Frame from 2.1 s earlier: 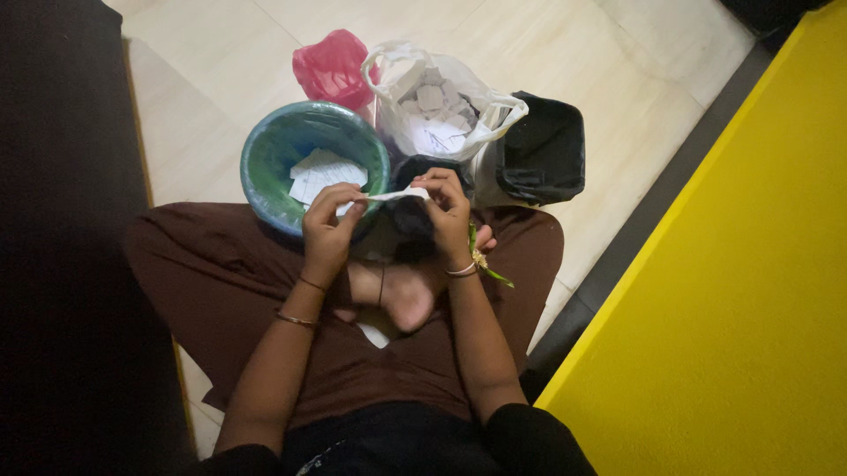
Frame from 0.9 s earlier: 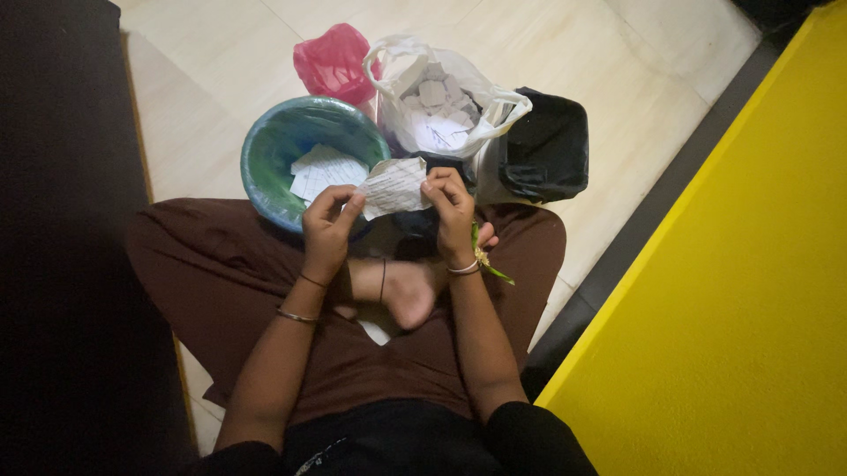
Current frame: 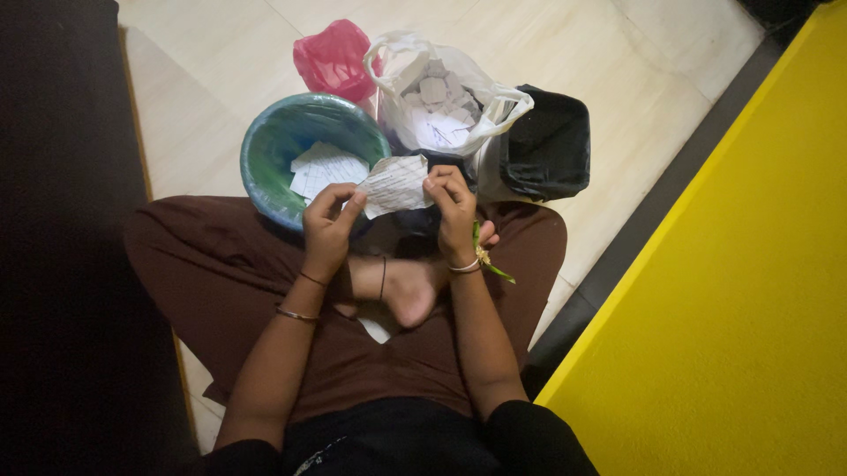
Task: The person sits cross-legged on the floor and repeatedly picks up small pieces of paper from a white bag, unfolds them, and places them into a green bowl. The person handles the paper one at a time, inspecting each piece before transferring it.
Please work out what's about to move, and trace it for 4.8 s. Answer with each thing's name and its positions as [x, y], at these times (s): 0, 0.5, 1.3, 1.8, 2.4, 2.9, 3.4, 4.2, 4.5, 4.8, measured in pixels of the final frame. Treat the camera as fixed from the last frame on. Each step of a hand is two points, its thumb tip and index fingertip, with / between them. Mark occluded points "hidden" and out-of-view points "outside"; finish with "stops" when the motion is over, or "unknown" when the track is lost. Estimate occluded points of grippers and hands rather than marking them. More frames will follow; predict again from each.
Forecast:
creased white paper scrap with faint writing: [396, 185] [395, 184] [312, 158] [321, 172] stops
left hand: [361, 196]/[361, 193] [361, 197]/[361, 192] [310, 187]/[306, 189] [334, 197]/[331, 200] [340, 199]/[336, 200] [356, 193]/[340, 211] [363, 199]/[348, 194] [372, 190]/[367, 181] [377, 190]/[371, 181] [382, 192]/[375, 184]
right hand: [428, 184]/[426, 192] [429, 184]/[426, 191] [444, 176]/[434, 182] [445, 174]/[435, 182] [443, 175]/[434, 181] [437, 177]/[430, 186] [470, 125]/[466, 129] [438, 149]/[426, 130] [454, 107]/[446, 108] [460, 97]/[458, 94]

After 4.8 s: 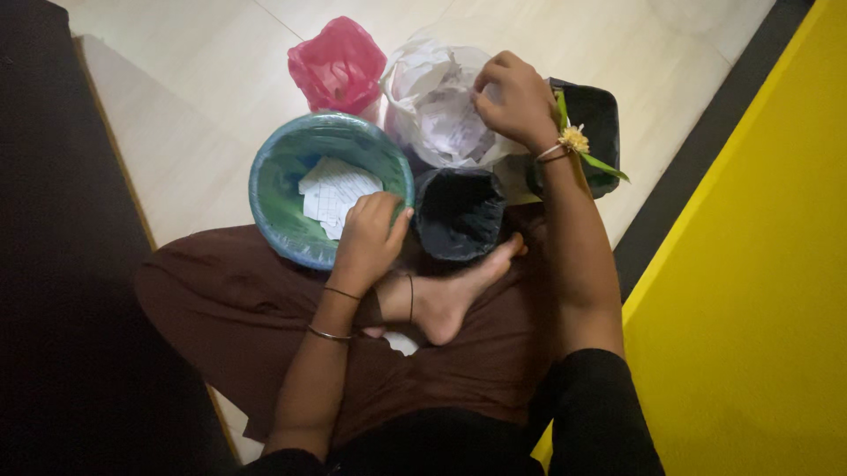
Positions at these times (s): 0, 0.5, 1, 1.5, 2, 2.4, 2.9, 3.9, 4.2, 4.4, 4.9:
white paper scrap with blue handwriting: [457, 122] [483, 86] [427, 187] [428, 194] [432, 194] [428, 197] [427, 198] [427, 192] [430, 194] [430, 196] [433, 186]
left hand: [409, 213]/[400, 204] [405, 210]/[398, 198] [405, 216]/[400, 213] [398, 217]/[396, 217] [397, 214]/[396, 212] [392, 207]/[389, 208] [390, 205]/[387, 207] [390, 204]/[387, 209] [390, 207]/[385, 205] [391, 207]/[386, 202] [397, 200]/[392, 189]
right hand: [483, 96]/[481, 92] [515, 89]/[516, 88] [468, 184]/[467, 182] [466, 202]/[467, 200] [467, 207]/[469, 206] [463, 217]/[468, 219] [464, 214]/[467, 217] [466, 216]/[467, 220] [467, 213]/[468, 217] [468, 208]/[468, 210] [467, 210]/[467, 201]

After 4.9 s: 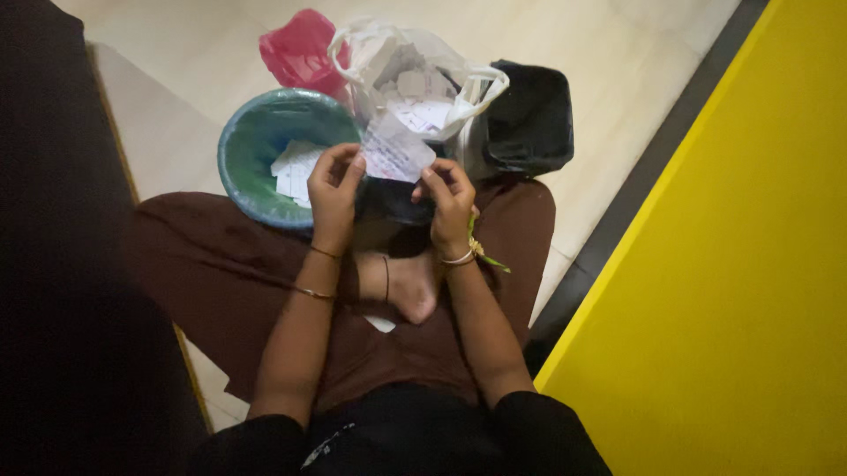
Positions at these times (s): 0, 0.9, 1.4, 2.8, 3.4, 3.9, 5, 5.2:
white paper scrap with blue handwriting: [394, 151] [392, 174] [379, 179] [400, 168] [400, 184] [394, 167] stops
left hand: [361, 162]/[357, 153] [354, 169]/[362, 158] [374, 179]/[374, 170] [366, 174]/[371, 164] [366, 192]/[371, 188] [370, 180]/[369, 167] [371, 183]/[354, 150] [371, 183]/[354, 150]
right hand: [427, 174]/[428, 167] [436, 176]/[423, 165] [413, 186]/[413, 169] [425, 175]/[438, 155] [428, 182]/[426, 173] [431, 179]/[421, 167] [421, 178]/[427, 163] [422, 178]/[428, 160]

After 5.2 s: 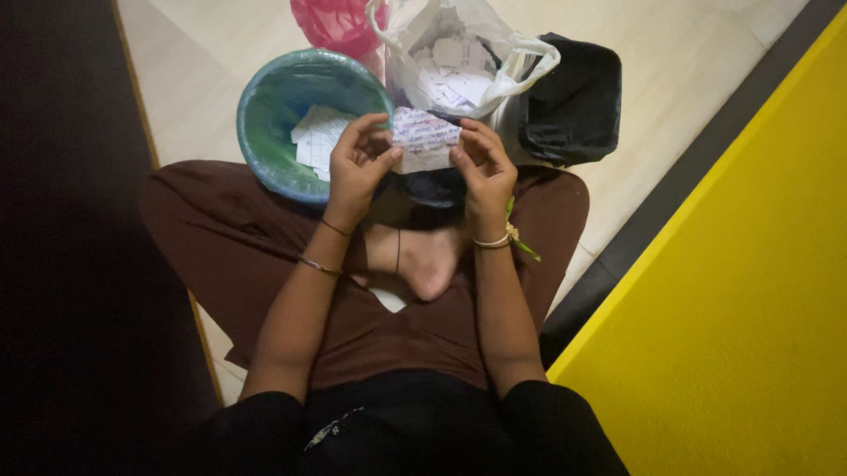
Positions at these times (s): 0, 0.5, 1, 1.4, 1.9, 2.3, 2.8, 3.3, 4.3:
left hand: [399, 154]/[384, 118] [401, 155]/[388, 120] [394, 147]/[388, 122] [399, 153]/[394, 128] [399, 152]/[394, 128] [399, 151]/[394, 128] [392, 155]/[385, 121] [390, 156]/[392, 127] [389, 155]/[396, 135]

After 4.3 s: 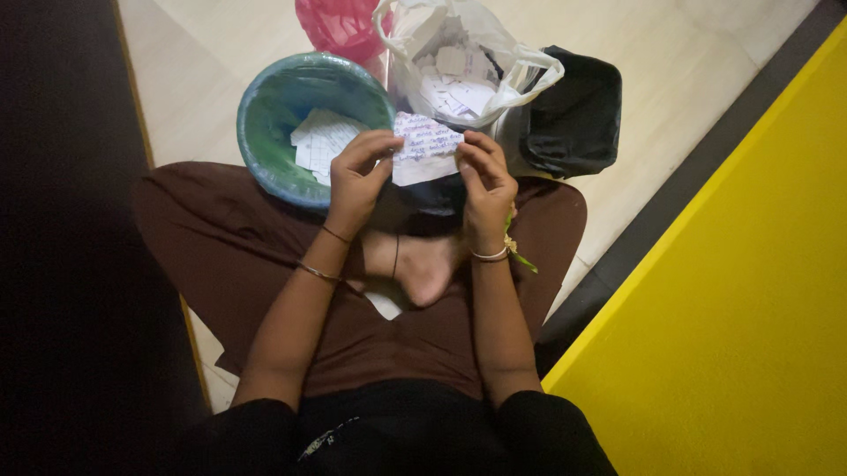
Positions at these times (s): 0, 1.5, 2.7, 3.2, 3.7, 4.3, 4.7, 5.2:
right hand: [461, 162]/[458, 146] [461, 166]/[461, 143] [456, 162]/[466, 137] [457, 165]/[459, 148] [461, 157]/[475, 137] [453, 162]/[456, 154] [460, 168]/[456, 145] [454, 155]/[455, 146]

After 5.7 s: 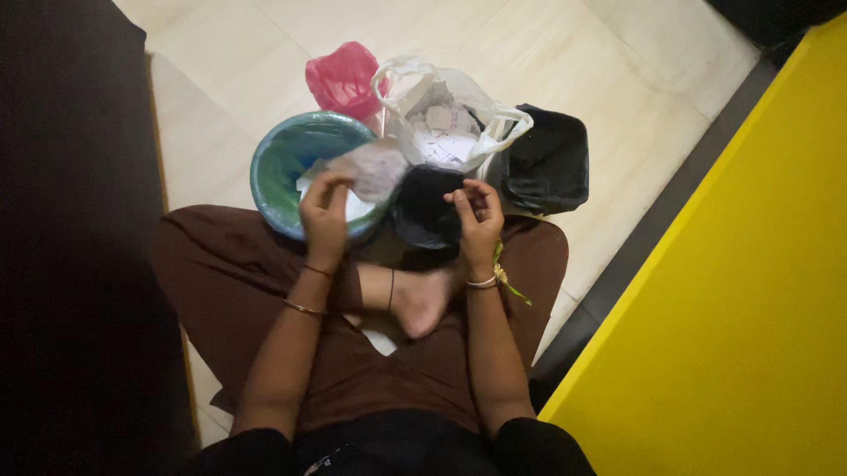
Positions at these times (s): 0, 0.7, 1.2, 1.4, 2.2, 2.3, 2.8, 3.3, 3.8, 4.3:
white paper scrap with blue handwriting: [369, 171] [334, 172] stops
small plain white paper scrap: hidden hidden hidden hidden [443, 93] [448, 94] [458, 91] [455, 100] [393, 187] [395, 185]
left hand: [343, 190]/[349, 182] [330, 175]/[329, 169] [332, 171]/[333, 165] [331, 168]/[332, 163] [343, 166]/[346, 160] [343, 164]/[344, 159] [344, 166]/[345, 162] [347, 171]/[347, 165] [366, 194]/[376, 174] [371, 182]/[369, 181]
right hand: [457, 195]/[465, 183] [467, 129]/[469, 123] [422, 101]/[423, 103] [425, 96]/[426, 99] [458, 93]/[454, 74] [462, 91]/[458, 73] [479, 83]/[483, 83] [484, 114]/[486, 96] [422, 188]/[415, 177] [425, 186]/[421, 189]

